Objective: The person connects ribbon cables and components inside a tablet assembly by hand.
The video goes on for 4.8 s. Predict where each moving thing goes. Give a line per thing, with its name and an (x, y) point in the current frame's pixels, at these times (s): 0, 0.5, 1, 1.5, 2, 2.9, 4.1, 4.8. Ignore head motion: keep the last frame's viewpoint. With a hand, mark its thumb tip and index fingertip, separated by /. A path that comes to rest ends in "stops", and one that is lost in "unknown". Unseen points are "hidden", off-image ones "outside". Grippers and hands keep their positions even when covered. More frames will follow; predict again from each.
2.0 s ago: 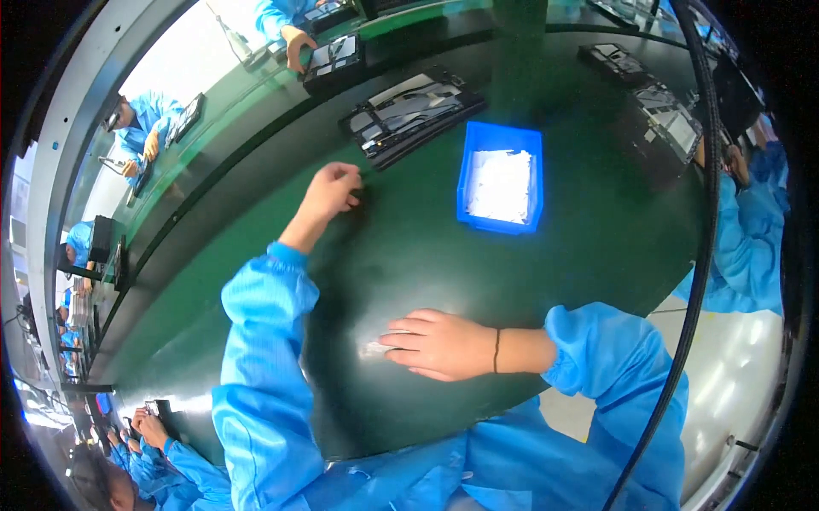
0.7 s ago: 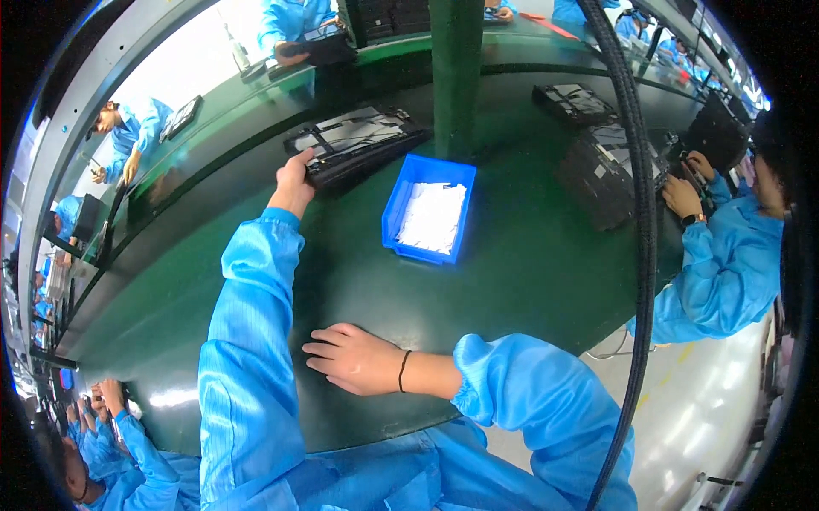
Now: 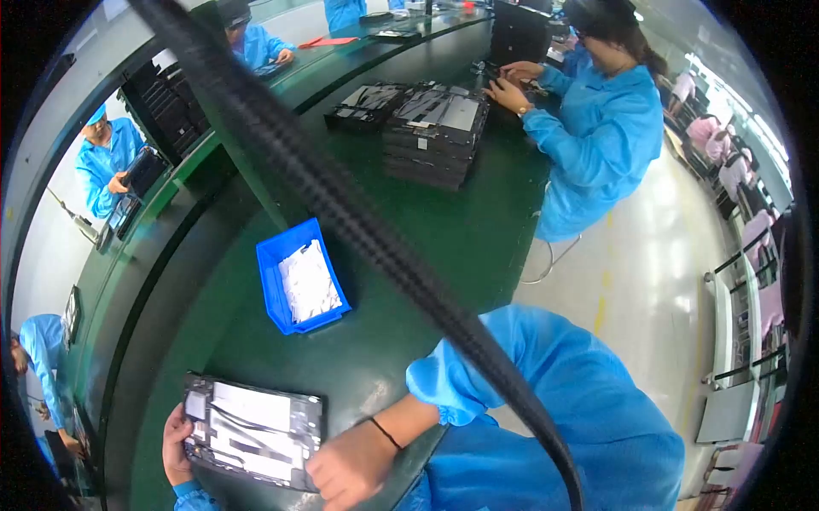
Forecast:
open tablet assembly with ribbon cables: (253, 432) (266, 421) (249, 422) (266, 416) (275, 390) (287, 404) (274, 408) (259, 413)
left hand: (189, 423)/(191, 398) (212, 415)/(202, 400) (294, 477)/(298, 470) (308, 460)/(314, 460) (325, 440)/(330, 437) (279, 391)/(268, 393) (274, 398)/(232, 375) (304, 437)/(302, 428)
right hand: (347, 503)/(343, 495) (289, 398)/(264, 365) (304, 391)/(277, 382) (321, 427)/(302, 427) (328, 412)/(318, 406) (308, 289)/(292, 290) (309, 393)/(288, 381) (316, 409)/(310, 407)

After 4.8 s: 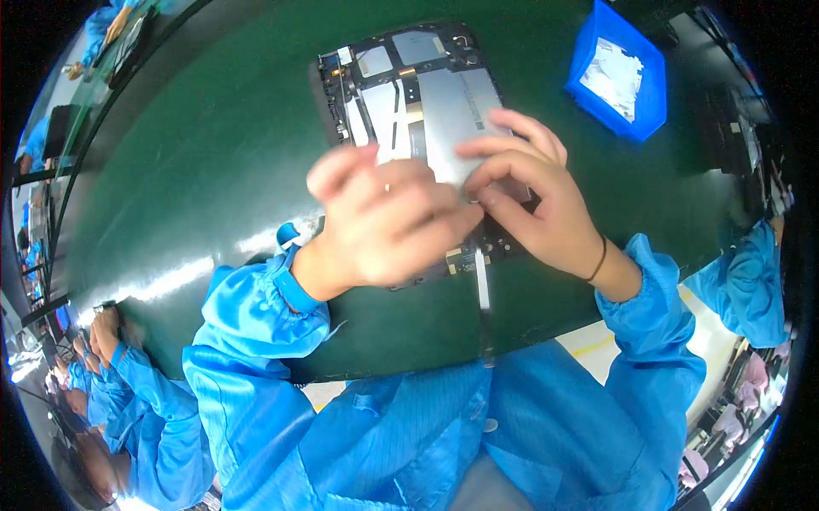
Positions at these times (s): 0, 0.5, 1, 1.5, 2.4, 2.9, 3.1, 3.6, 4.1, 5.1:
open tablet assembly with ribbon cables: (420, 138) (438, 118) (461, 138) (454, 140) (473, 151) (469, 158) (460, 161) (445, 167) (445, 164) (464, 124)
left hand: (451, 219)/(469, 208) (463, 255)/(480, 257) (473, 165)/(467, 153) (481, 159)/(471, 150) (484, 165)/(471, 153) (484, 174)/(468, 162) (477, 177)/(459, 166) (467, 180)/(451, 170) (469, 178)/(452, 170) (461, 174)/(444, 96)
right hand: (486, 197)/(483, 187) (506, 210)/(509, 203) (643, 112)/(652, 90) (527, 236)/(519, 214) (532, 243)/(524, 222) (533, 253)/(521, 227) (524, 254)/(514, 231) (515, 256)/(504, 231) (516, 254)/(504, 229) (472, 281)/(481, 221)

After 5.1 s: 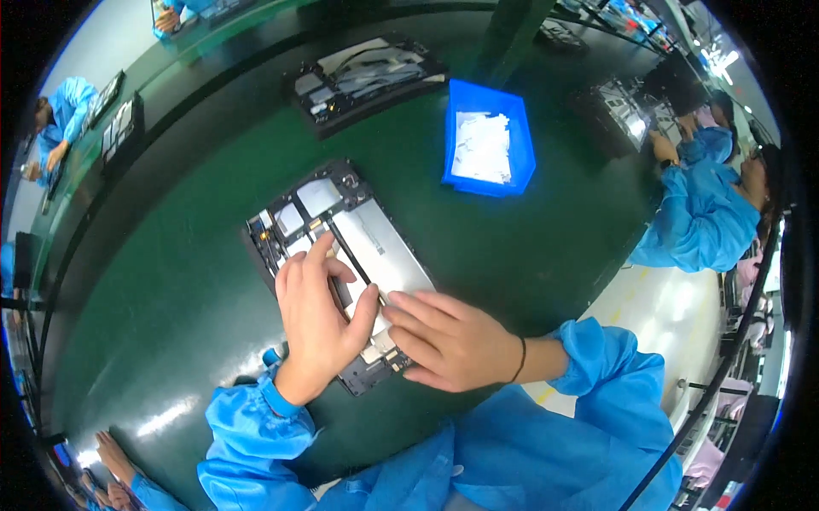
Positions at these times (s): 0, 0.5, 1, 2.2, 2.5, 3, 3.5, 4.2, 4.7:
open tablet assembly with ribbon cables: (343, 271) (350, 273) (350, 283) (125, 231) (126, 225) (114, 253) stops
open tablet assembly with ribbon cables: (365, 80) (365, 80) (365, 80) (365, 80) (365, 80) (336, 99) (315, 105) (282, 170) (388, 295)
left hand: (368, 292)/(333, 237) (358, 285)/(319, 230) (311, 293)/(277, 253) (105, 259)/(112, 252) (116, 232)/(114, 233) (196, 179)/(193, 196) (223, 164)/(219, 180) (188, 186)/(191, 163) (308, 202)/(299, 195)
right hand: (407, 372)/(395, 325) (398, 366)/(392, 322) (399, 303)/(388, 247) (380, 334)/(354, 317) (384, 344)/(364, 332) (381, 349)/(368, 345) (396, 342)/(378, 335) (423, 318)/(405, 319) (445, 268)/(426, 273)

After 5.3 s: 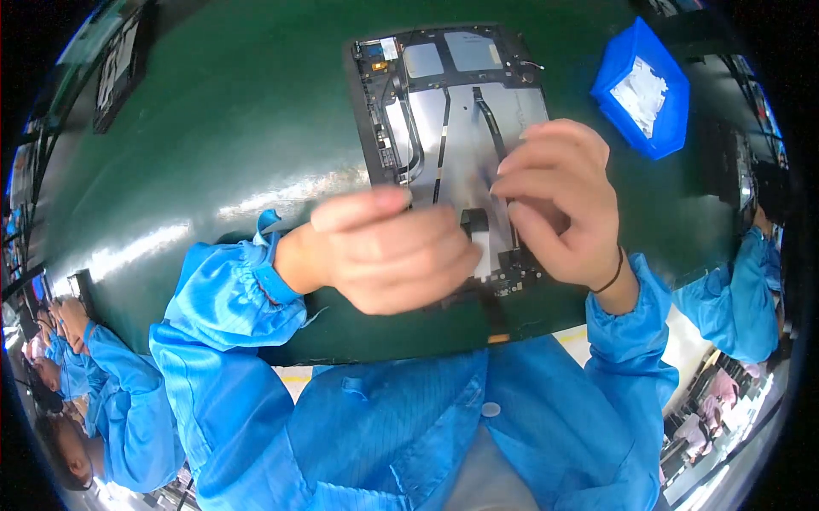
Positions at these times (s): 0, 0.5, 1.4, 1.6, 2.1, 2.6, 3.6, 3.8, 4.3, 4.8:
open tablet assembly with ribbon cables: (454, 160) (453, 159) (468, 161) (468, 163) (460, 167) (463, 166) (477, 173) (453, 171) stops
left hand: (438, 241)/(468, 245) (441, 270)/(463, 271) (458, 167)/(453, 146) (457, 170)/(450, 147) (448, 164)/(456, 111) (467, 183)/(466, 157) (500, 192)/(496, 181) (483, 184)/(470, 176) (486, 186)/(471, 176) (482, 190)/(464, 177)
right hand: (516, 210)/(507, 193) (490, 244)/(480, 217) (614, 158)/(615, 133) (506, 282)/(494, 275) (514, 261)/(478, 231) (519, 228)/(523, 209) (688, 133)/(693, 123) (552, 237)/(552, 222) (514, 271)/(511, 253) (511, 270)/(509, 253)

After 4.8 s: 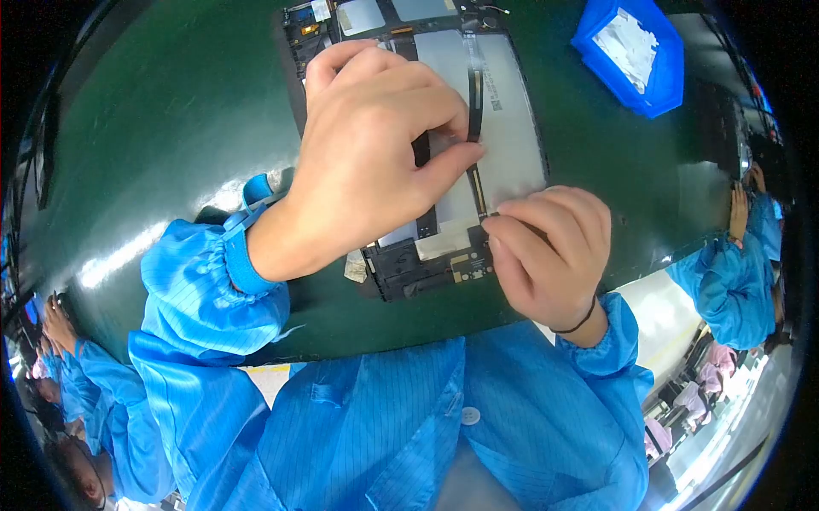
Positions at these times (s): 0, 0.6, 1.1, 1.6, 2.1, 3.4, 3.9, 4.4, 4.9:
open tablet assembly with ribbon cables: (425, 138) (418, 142) (414, 145) (409, 150) (409, 143) hidden hidden hidden hidden
right hand: (499, 241)/(495, 221) (493, 244)/(489, 226) (491, 246)/(489, 227) (488, 241)/(490, 229) (472, 243)/(474, 212) (398, 164)/(389, 86) (398, 176)/(377, 130) (394, 177)/(364, 138) (595, 155)/(587, 157)

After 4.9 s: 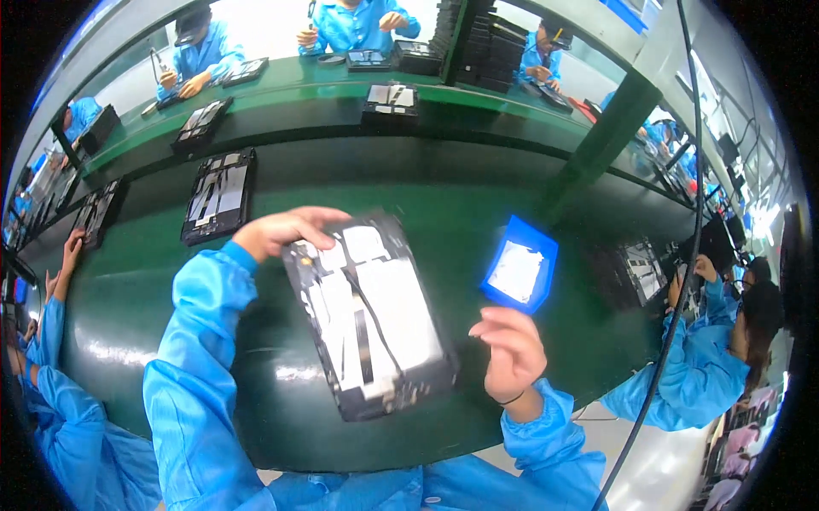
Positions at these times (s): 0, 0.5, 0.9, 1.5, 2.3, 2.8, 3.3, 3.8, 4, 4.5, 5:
open tablet assembly with ribbon cables: (367, 317) (389, 337) stops
left hand: (330, 243)/(348, 223) (359, 252)/(363, 240) (347, 309)/(352, 302) (339, 302)/(342, 299) (327, 302)/(334, 298) (327, 303)/(332, 300) (343, 312)/(349, 307) (343, 312)/(350, 307) (343, 311)/(350, 308) (334, 307)/(341, 303) (345, 334)/(343, 293)
right hand: (487, 336)/(476, 336) (446, 335)/(431, 336) (433, 337)/(418, 337) (506, 103)/(518, 88) (399, 338)/(398, 303) (392, 341)/(392, 309) (409, 348)/(404, 314) (409, 347)/(403, 313) (406, 346)/(403, 312) (396, 342)/(393, 311) (397, 342)/(393, 311)

